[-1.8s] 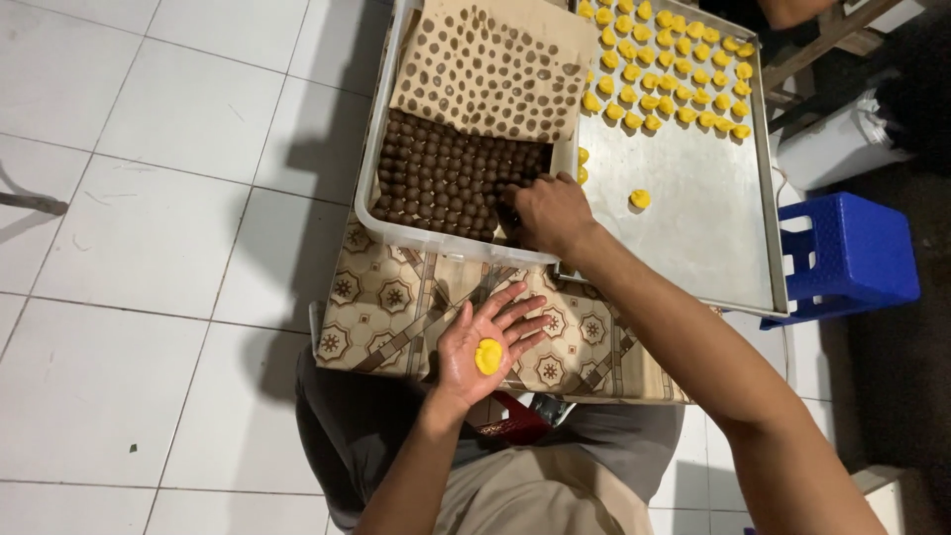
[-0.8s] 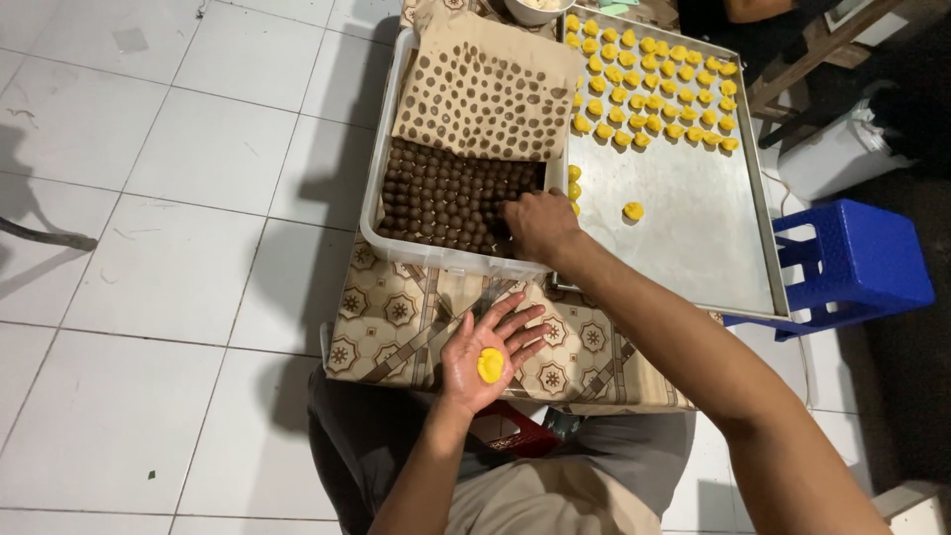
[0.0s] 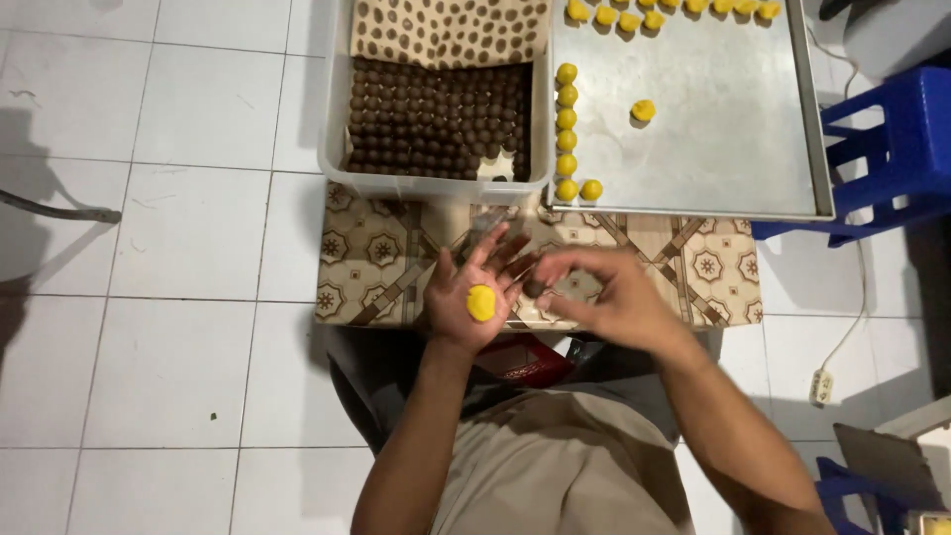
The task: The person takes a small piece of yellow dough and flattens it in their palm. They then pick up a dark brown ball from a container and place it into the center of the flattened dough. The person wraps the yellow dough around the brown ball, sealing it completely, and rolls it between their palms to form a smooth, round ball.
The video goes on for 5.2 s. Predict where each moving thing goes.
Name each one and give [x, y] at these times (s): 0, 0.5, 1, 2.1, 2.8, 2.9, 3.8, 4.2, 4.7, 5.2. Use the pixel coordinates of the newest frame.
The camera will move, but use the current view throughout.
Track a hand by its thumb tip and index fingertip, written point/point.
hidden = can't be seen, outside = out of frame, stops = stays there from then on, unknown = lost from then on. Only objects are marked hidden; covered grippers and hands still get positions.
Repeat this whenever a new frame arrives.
yellow dough piece: [480, 303] [549, 326] [553, 326] [546, 327] [543, 329] [542, 329] [544, 325] [551, 325] stops
dark brown filling ball: [533, 287] [569, 326] [571, 325] [562, 327] [549, 326] [548, 327] hidden hidden hidden hidden
left hand: [435, 248]/[502, 223] [517, 263]/[591, 246] [515, 263]/[600, 242] [510, 265]/[578, 248] [493, 275]/[541, 272] [491, 276]/[538, 275] [494, 275]/[537, 277] [512, 274]/[540, 279] [527, 273]/[546, 275] [528, 278]/[545, 275]
right hand: [539, 309]/[531, 271] [567, 335]/[564, 314] [583, 339]/[577, 326] [577, 344]/[573, 333] [563, 340]/[553, 322] [561, 342]/[557, 323] [566, 333]/[556, 321] [569, 320]/[559, 310] [568, 319]/[559, 304] [560, 329]/[556, 308]

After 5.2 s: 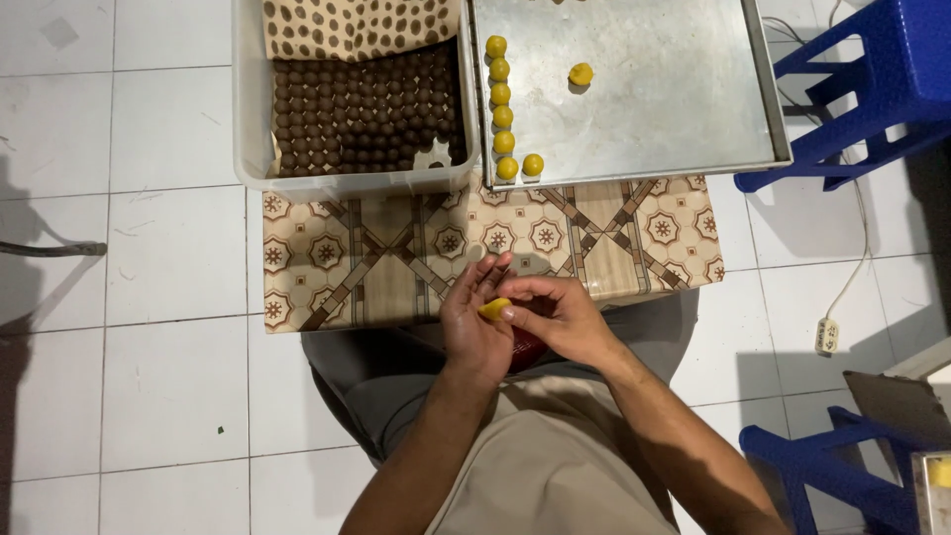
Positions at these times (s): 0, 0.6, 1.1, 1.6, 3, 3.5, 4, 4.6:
yellow dough piece: [495, 309] [502, 319] [498, 322] [520, 299] [514, 307] stops
dark brown filling ball: hidden [502, 313] [500, 316] [525, 295] [512, 304] hidden hidden hidden
left hand: [468, 266]/[488, 261] [495, 269]/[511, 248] [471, 262]/[481, 251] [511, 304]/[513, 281] [498, 300]/[507, 291] [500, 304]/[509, 299] [498, 306]/[508, 311] [494, 305]/[503, 324]
right hand: [499, 314]/[493, 294] [504, 332]/[504, 317] [501, 336]/[499, 304] [516, 319]/[528, 271] [507, 324]/[514, 302] [515, 305]/[518, 297] [521, 302]/[521, 296] [520, 317]/[519, 300]

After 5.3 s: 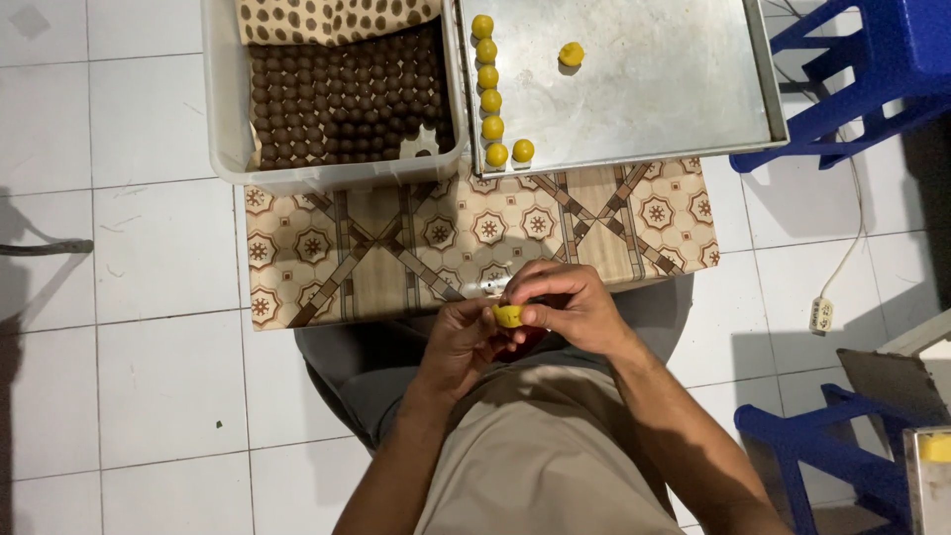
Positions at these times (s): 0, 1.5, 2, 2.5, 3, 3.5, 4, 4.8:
left hand: [495, 307]/[510, 310] [495, 308]/[512, 297] [501, 309]/[511, 302] [510, 307]/[521, 299] [497, 303]/[514, 291] [498, 305]/[506, 286] [498, 304]/[495, 294] [497, 299]/[504, 284]
right hand: [520, 312]/[515, 301] [510, 333]/[518, 301] [511, 331]/[520, 301] [515, 322]/[527, 304] [519, 312]/[525, 288] [522, 304]/[525, 278] [515, 309]/[521, 294] [515, 311]/[517, 285]

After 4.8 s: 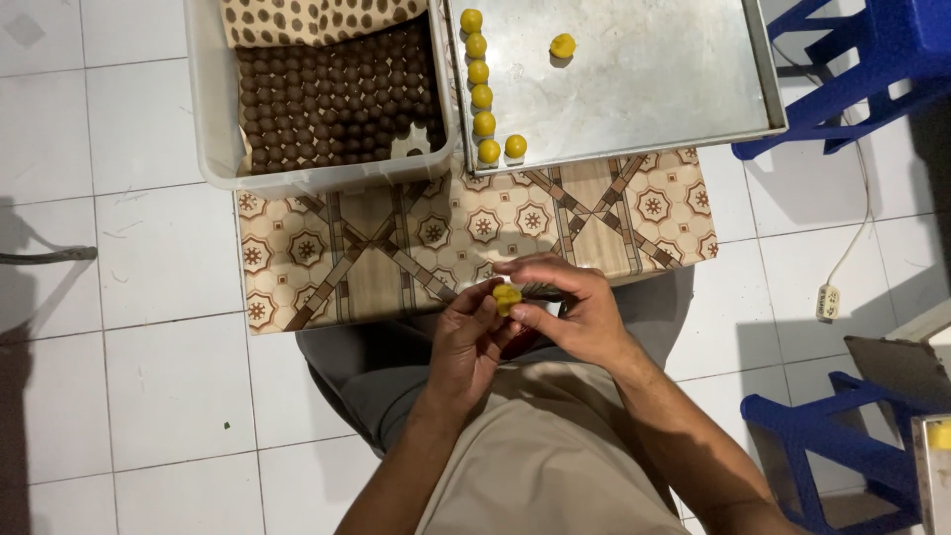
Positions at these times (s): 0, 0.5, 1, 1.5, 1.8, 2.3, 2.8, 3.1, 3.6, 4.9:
left hand: [491, 297]/[499, 282] [494, 297]/[504, 279] [495, 303]/[509, 292] [500, 304]/[522, 296] [498, 304]/[515, 297] [493, 298]/[496, 284] [515, 311]/[497, 282] [528, 313]/[508, 285] [520, 306]/[505, 283] [520, 301]/[502, 284]
right hand: [507, 310]/[509, 283] [515, 311]/[522, 279] [527, 308]/[531, 277] [522, 318]/[531, 287] [531, 308]/[535, 273] [520, 313]/[538, 291] [525, 309]/[537, 285] [532, 312]/[542, 281] [530, 302]/[540, 278] [529, 301]/[538, 278]

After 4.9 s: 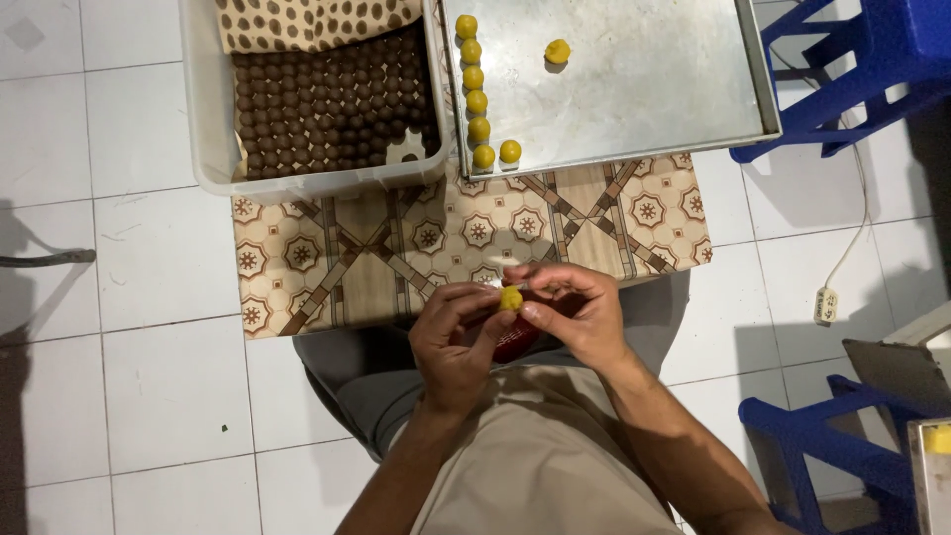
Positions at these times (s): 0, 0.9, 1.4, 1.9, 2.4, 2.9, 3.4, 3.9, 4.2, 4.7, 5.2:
left hand: [512, 308]/[494, 291] [494, 296]/[508, 293] [502, 294]/[516, 291] [490, 285]/[513, 288] [497, 278]/[521, 289] [498, 282]/[516, 291] [499, 290]/[513, 288] [496, 292]/[512, 289] [495, 293]/[511, 288] [515, 305]/[494, 277] [512, 306]/[492, 277]
right hand: [521, 307]/[530, 284] [512, 325]/[521, 294] [510, 309]/[513, 280] [494, 320]/[507, 281] [501, 312]/[508, 279] [501, 317]/[519, 275] [508, 308]/[522, 277] [517, 302]/[536, 285] [515, 303]/[536, 286] [528, 296]/[542, 276] [511, 307]/[529, 288]

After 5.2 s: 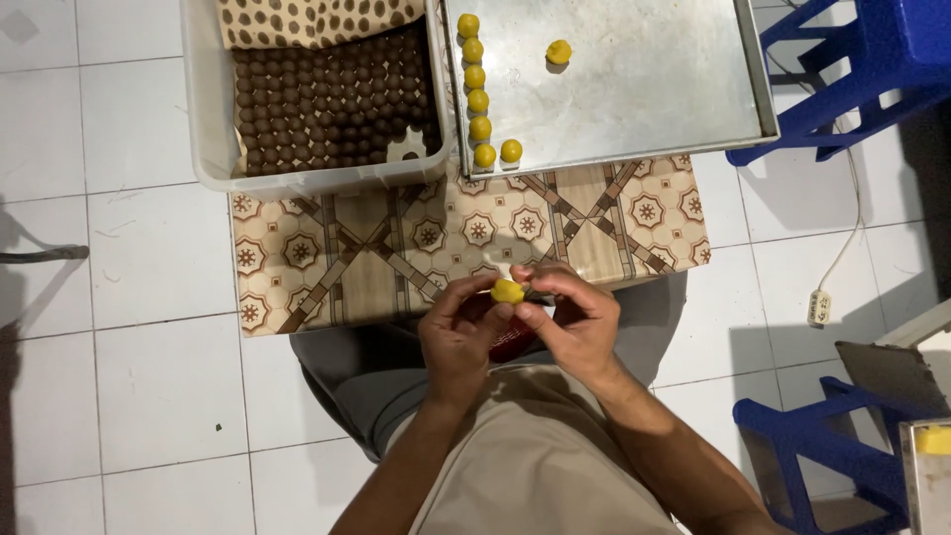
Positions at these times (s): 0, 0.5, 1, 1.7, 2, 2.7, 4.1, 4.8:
left hand: [512, 305]/[492, 276] [507, 303]/[503, 280] [494, 286]/[520, 283] [505, 300]/[512, 279] [504, 299]/[510, 277] [503, 300]/[513, 281] [499, 298]/[497, 273] [509, 303]/[503, 280]

